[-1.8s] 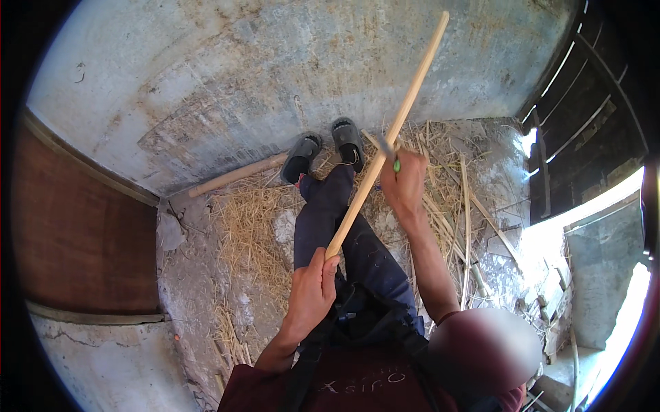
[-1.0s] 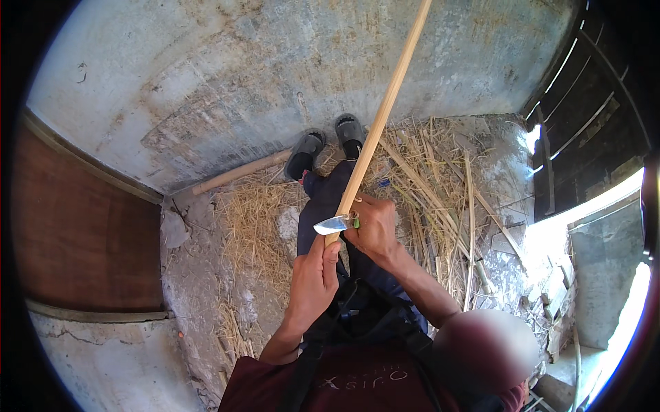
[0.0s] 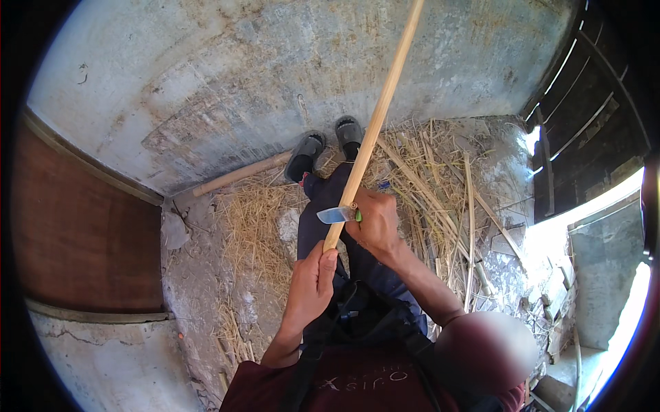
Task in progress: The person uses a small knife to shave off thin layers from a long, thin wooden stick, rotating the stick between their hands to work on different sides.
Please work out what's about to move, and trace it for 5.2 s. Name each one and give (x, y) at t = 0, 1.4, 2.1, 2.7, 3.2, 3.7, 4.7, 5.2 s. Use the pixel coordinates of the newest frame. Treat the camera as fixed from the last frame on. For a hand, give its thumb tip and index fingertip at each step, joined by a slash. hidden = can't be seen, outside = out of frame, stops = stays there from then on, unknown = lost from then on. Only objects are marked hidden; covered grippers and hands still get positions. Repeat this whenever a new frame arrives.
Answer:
long thin wooden stick: (373, 131) (373, 149) (388, 135) (396, 136) (392, 146) (390, 149) (376, 159) (392, 154)
small knife with green handle: (345, 214) (399, 158) (400, 172) (361, 213) (384, 179) (370, 208) (378, 190) (366, 215)
left hand: (333, 251)/(333, 258) (324, 262)/(328, 279) (336, 231)/(340, 240) (343, 238)/(345, 245) (338, 248)/(338, 253) (335, 255)/(335, 262) (331, 261)/(332, 267) (346, 248)/(343, 250)
right hand: (350, 214)/(350, 202) (379, 167)/(358, 161) (371, 186)/(357, 169) (364, 217)/(362, 204) (383, 185)/(377, 172) (369, 209)/(363, 195) (382, 186)/(378, 187) (368, 215)/(366, 203)

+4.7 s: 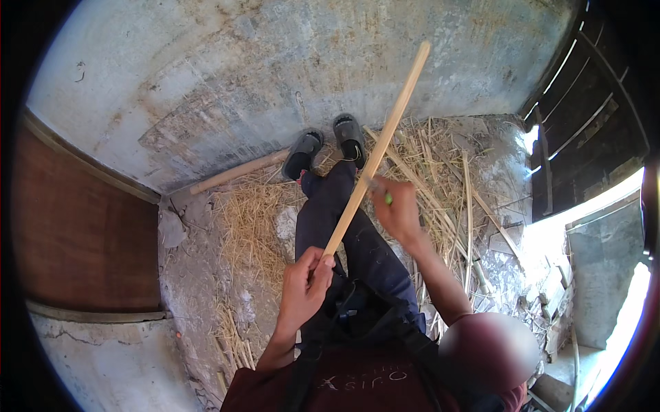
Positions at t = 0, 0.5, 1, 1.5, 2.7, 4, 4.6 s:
long thin wooden stick: (375, 158) (392, 152) (390, 179) (380, 173) (382, 145) (399, 165) (392, 165)
small knife with green handle: (377, 188) (365, 213) (420, 136) (411, 159) hidden (386, 202) (366, 214)
left hand: (330, 260)/(331, 266) (345, 247)/(342, 250) (336, 273)/(336, 277) (338, 259)/(336, 255) (346, 226)/(353, 230) (357, 242)/(347, 233) (350, 245)/(341, 239)
right hand: (382, 185)/(377, 185) (367, 214)/(365, 202) (410, 143)/(405, 142) (387, 163)/(372, 169) (412, 198)/(421, 188) (378, 218)/(394, 214) (371, 222)/(385, 221)

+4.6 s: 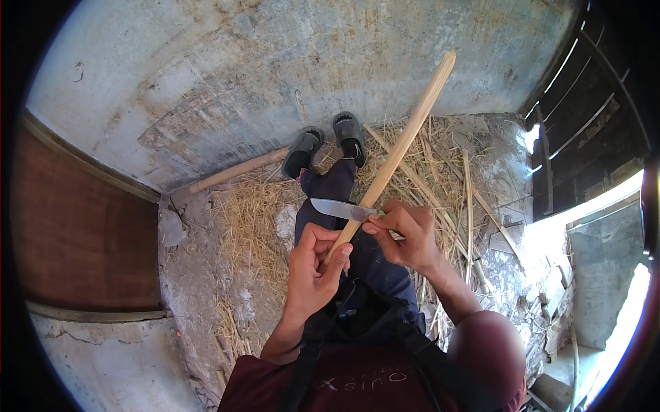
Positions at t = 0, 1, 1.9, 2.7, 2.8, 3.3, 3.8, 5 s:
long thin wooden stick: (390, 165) (373, 174) (372, 150) (378, 150) (377, 149) (391, 155) (404, 159) (395, 166)
small knife with green handle: (363, 214) (402, 158) (371, 193) (356, 216) (356, 218) (359, 233) (361, 233) (359, 226)
left hand: (348, 246)/(338, 239) (335, 255)/(326, 251) (339, 237)/(345, 246) (345, 236)/(350, 244) (349, 239)/(352, 241) (362, 242)/(349, 245) (364, 238)/(352, 244) (364, 234)/(351, 235)
right hand: (368, 222)/(383, 221) (407, 164)/(417, 166) (368, 202)/(384, 171) (356, 227)/(376, 209) (353, 231)/(373, 210) (364, 234)/(358, 211) (356, 230)/(363, 215) (356, 225)/(365, 212)

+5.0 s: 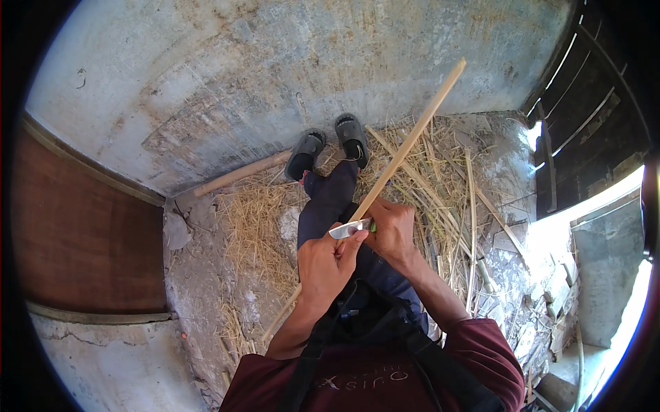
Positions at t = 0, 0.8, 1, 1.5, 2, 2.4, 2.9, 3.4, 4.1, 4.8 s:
long thin wooden stick: (393, 166) (379, 161) (383, 161) (377, 156) (378, 157) (379, 164) (383, 182) (384, 190) (344, 192) (387, 158)
small knife with green handle: (359, 227) (380, 190) (361, 215) (353, 213) (363, 199) (368, 197) (412, 145) (426, 138) (412, 167) (398, 194)
left hand: (363, 234)/(351, 235) (346, 242)/(339, 247) (344, 239)/(341, 240) (343, 237)/(337, 233) (345, 236)/(342, 237) (346, 244)/(341, 245) (347, 252)/(343, 254) (340, 259)/(338, 262) (319, 253)/(314, 257) (352, 237)/(356, 247)
right hand: (356, 225)/(365, 213) (383, 194)/(380, 186) (370, 216)/(363, 205) (364, 210)/(359, 199) (373, 199)/(369, 189) (374, 196)/(370, 184) (410, 152)/(405, 142) (422, 140)/(422, 139) (445, 199)/(447, 201) (399, 191)/(394, 189)

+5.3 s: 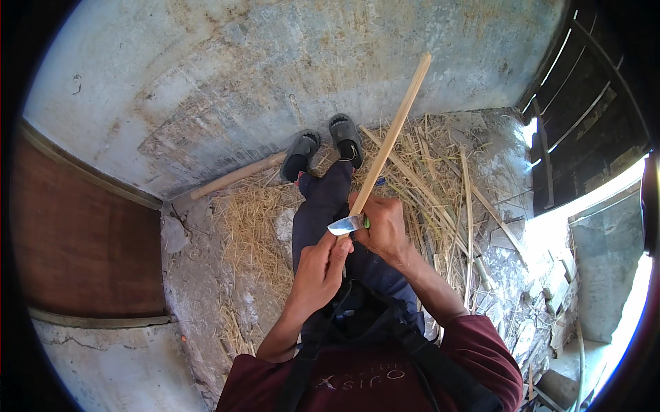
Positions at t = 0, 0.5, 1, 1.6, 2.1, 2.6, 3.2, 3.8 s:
long thin wooden stick: (381, 159) (380, 171) (368, 157) (358, 165) (357, 191) (283, 188) (312, 177) (376, 185)
small knife with green handle: (355, 224) (379, 184) (345, 227) (364, 174) (404, 121) hidden hidden (377, 188)
left hand: (347, 241)/(348, 245) (346, 251)/(342, 259) (341, 245)/(338, 231) (335, 250)/(326, 262) (332, 265)/(325, 274) (283, 254)/(286, 261) (297, 248)/(302, 257) (343, 247)/(337, 245)
right hand: (357, 220)/(351, 201) (378, 184)/(376, 179) (350, 226)/(343, 205) (367, 175)/(360, 161) (397, 120)/(396, 118) (409, 220)/(412, 219) (390, 218)/(393, 211) (375, 190)/(356, 194)

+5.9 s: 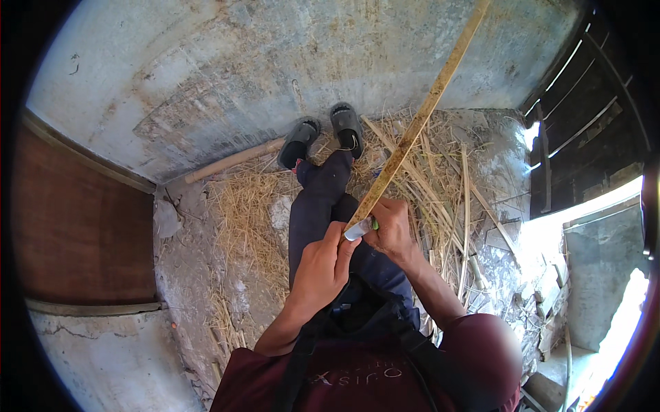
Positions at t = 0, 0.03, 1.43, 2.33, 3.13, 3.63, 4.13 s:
long thin wooden stick: (408, 137) (409, 137) (393, 137) (366, 174) (349, 154) (347, 141) (367, 136)
small knife with green handle: (364, 227) (364, 227) (373, 192) (425, 83) (414, 126) (399, 178) (333, 225)
left hand: (357, 238)/(350, 233) (357, 238)/(351, 232) (346, 246)/(338, 250) (322, 273)/(314, 279) (305, 243)/(306, 263) (315, 237)/(320, 251) (329, 243)/(346, 235)
right hand: (365, 226)/(362, 209) (363, 225)/(361, 208) (371, 182)/(370, 174) (422, 83)/(422, 79) (427, 161)/(428, 158) (391, 201)/(408, 185) (346, 245)/(351, 233)

